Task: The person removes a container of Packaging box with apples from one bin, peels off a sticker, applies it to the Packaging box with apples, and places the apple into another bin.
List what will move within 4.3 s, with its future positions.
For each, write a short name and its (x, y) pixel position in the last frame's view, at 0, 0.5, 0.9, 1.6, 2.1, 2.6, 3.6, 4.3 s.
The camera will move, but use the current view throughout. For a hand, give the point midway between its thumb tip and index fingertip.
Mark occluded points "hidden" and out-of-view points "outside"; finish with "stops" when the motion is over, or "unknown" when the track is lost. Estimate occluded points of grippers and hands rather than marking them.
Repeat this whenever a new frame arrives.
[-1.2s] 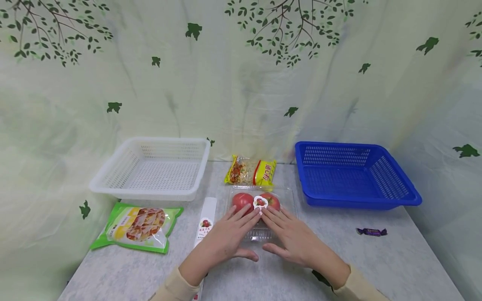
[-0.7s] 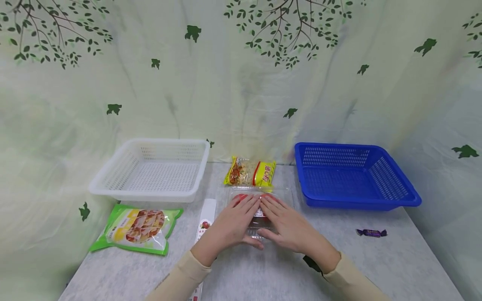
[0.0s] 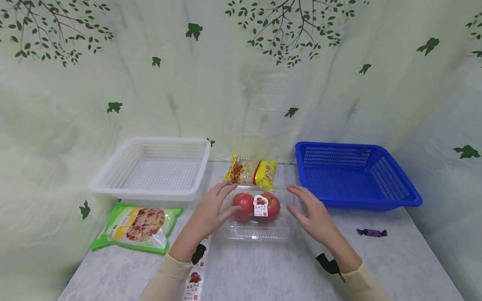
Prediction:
clear plastic box of apples: (259, 213) (259, 213) (261, 215) (262, 215) (267, 204) (289, 182) (337, 158) (350, 165)
left hand: (234, 199) (229, 200) (229, 207) (228, 207) (231, 196) (254, 176) (307, 151) (318, 159)
right hand: (280, 197) (283, 204) (282, 205) (282, 207) (290, 197) (315, 172) (357, 149) (365, 158)

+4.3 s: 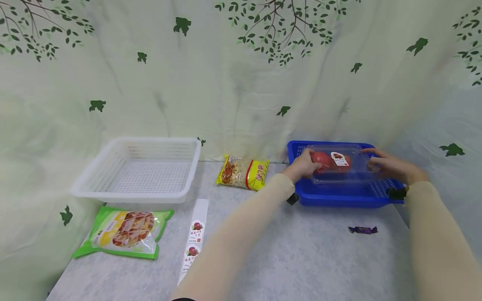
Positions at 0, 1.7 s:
right hand: (356, 157) (356, 167)

